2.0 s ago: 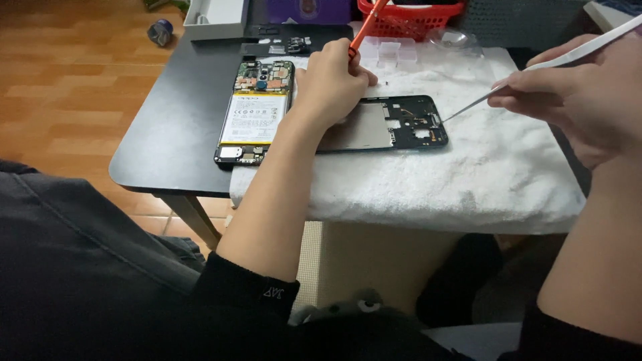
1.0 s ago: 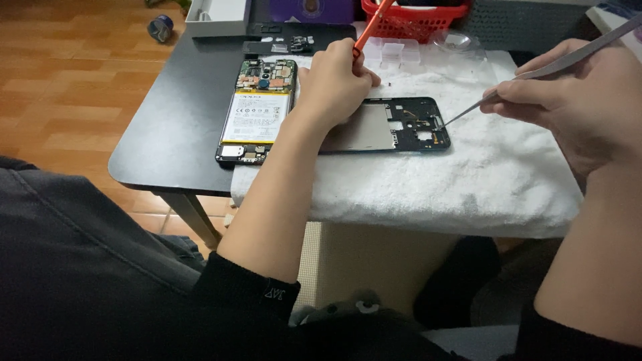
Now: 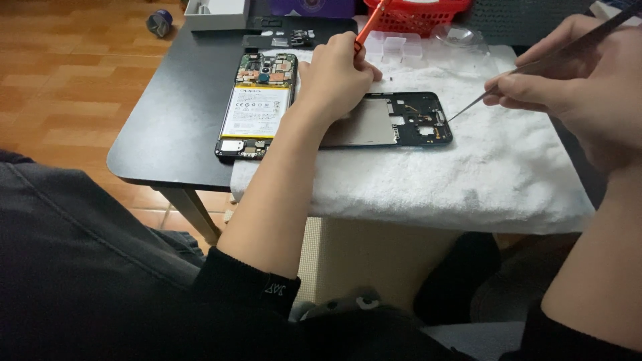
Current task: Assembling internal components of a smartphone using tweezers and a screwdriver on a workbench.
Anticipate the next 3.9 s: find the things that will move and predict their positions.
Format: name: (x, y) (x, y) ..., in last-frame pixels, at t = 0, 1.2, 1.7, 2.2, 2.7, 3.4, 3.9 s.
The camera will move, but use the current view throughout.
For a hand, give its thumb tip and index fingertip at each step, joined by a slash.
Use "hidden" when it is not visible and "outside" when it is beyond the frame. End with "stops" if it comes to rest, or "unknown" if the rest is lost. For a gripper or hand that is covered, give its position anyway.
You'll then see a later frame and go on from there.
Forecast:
red precision screwdriver: (367, 28) (426, 46) (423, 47) stops
left hand: (347, 75)/(355, 68) (439, 108)/(413, 86) (435, 111)/(411, 86) (438, 115)/(413, 86) stops
right hand: (497, 78)/(520, 67) (492, 83)/(517, 69) (494, 84)/(515, 68) (485, 82)/(513, 67) stops

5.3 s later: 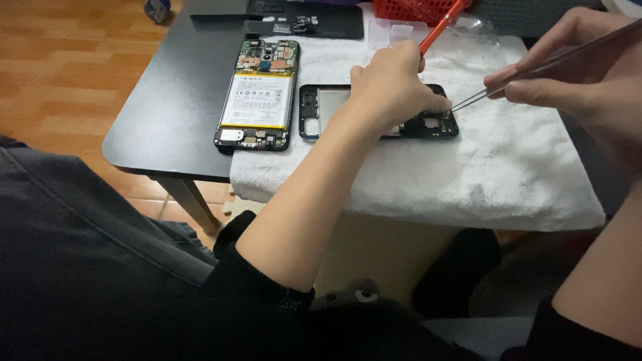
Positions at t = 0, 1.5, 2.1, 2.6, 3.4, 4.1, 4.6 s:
metal tweezers: (550, 63) (549, 65) (545, 70) (545, 69) (521, 105) stops
red precision screwdriver: (430, 39) (429, 39) (429, 40) (429, 41) (432, 38) (495, 13) (528, 41)
left hand: (449, 106)/(419, 76) (450, 106)/(419, 77) (450, 106)/(418, 77) (449, 107)/(419, 76) (447, 106)/(420, 78) (467, 80)/(451, 66) (420, 82)/(393, 65)
right hand: (501, 90)/(524, 71) (506, 92)/(516, 78) (504, 95)/(516, 81) (507, 94)/(522, 74) (533, 80)/(514, 52) (491, 23)/outside (542, 24)/outside

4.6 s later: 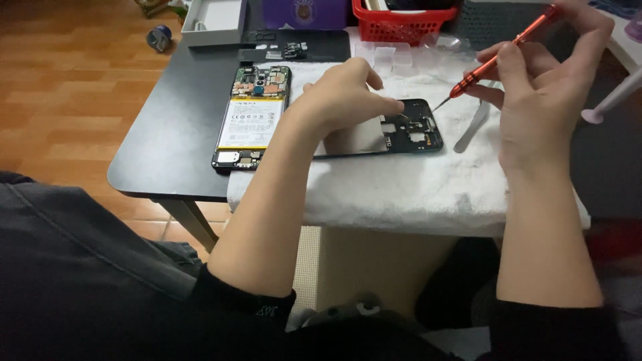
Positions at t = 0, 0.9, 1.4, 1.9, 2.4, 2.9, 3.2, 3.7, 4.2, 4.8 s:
red precision screwdriver: (497, 60) (487, 60) (486, 60) (473, 58) (460, 55) (449, 52) (450, 54) (462, 52) (478, 42) (467, 47)
left hand: (402, 101)/(377, 85) (410, 120)/(386, 113) (411, 122)/(388, 110) (409, 121)/(387, 114) (413, 121)/(387, 108) (416, 119)/(390, 108) (413, 122)/(387, 110) (418, 129)/(394, 106) (422, 120)/(402, 96) (410, 117)/(392, 95)
right hand: (508, 44)/(543, 17) (489, 44)/(532, 18) (486, 46)/(528, 18) (466, 45)/(504, 13) (448, 60)/(482, 7) (419, 54)/outside (445, 53)/outside (436, 51)/outside (478, 29)/outside (452, 23)/outside

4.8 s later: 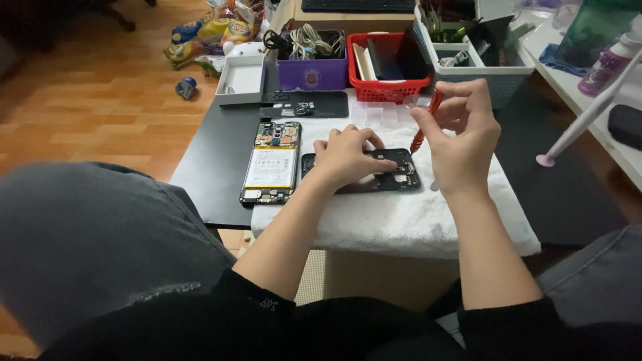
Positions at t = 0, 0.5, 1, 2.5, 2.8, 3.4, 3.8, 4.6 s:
left hand: (392, 166)/(380, 148) (394, 166)/(381, 149) (395, 167)/(381, 149) (399, 163)/(383, 152) (400, 163)/(383, 152) (403, 194)/(387, 153) stops
right hand: (415, 106)/(440, 80) (421, 113)/(438, 79) (428, 113)/(448, 77) (413, 113)/(439, 81) (428, 114)/(449, 80) (415, 115)/(440, 82) stops

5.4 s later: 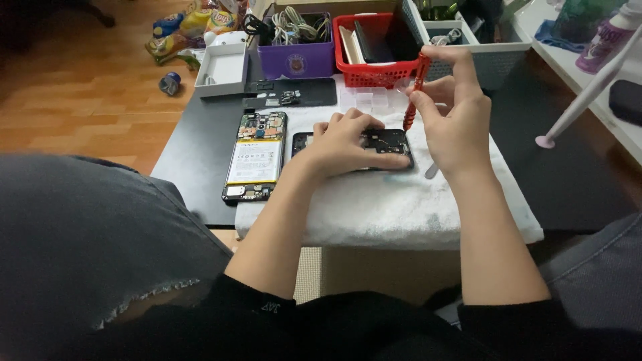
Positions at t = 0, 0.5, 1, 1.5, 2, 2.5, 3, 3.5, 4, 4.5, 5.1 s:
red precision screwdriver: (415, 95) (416, 96) (417, 96) (424, 95) (416, 98) (423, 100) (425, 102) (430, 100) (437, 109) (433, 111) (425, 111)
left hand: (405, 169)/(387, 135) (390, 140)/(381, 135) stops
right hand: (409, 92)/(426, 52) (409, 92)/(427, 52) (406, 91)/(428, 53) (408, 89)/(441, 55) (408, 93)/(425, 59) (410, 90)/(441, 60) (412, 90)/(447, 67) (428, 90)/(451, 62) (436, 92)/(465, 73) (434, 94)/(461, 73) (413, 98)/(442, 76)

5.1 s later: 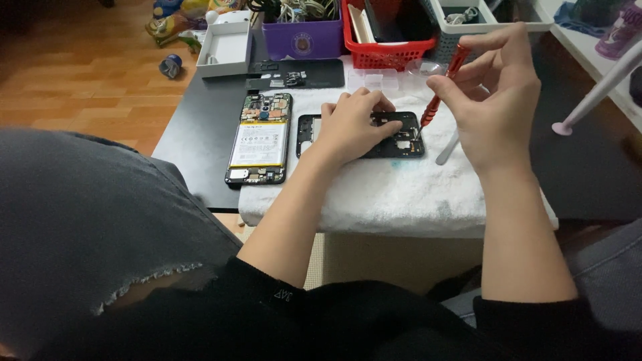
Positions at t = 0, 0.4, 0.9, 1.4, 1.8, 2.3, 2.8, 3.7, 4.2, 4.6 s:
right hand: (429, 74)/(464, 48) (430, 85)/(447, 43) (422, 79)/(467, 42) (433, 84)/(454, 43) (421, 82)/(463, 39) (437, 84)/(455, 44) (424, 82)/(466, 43) (424, 81)/(456, 42) (437, 82)/(454, 37) (430, 83)/(456, 43)

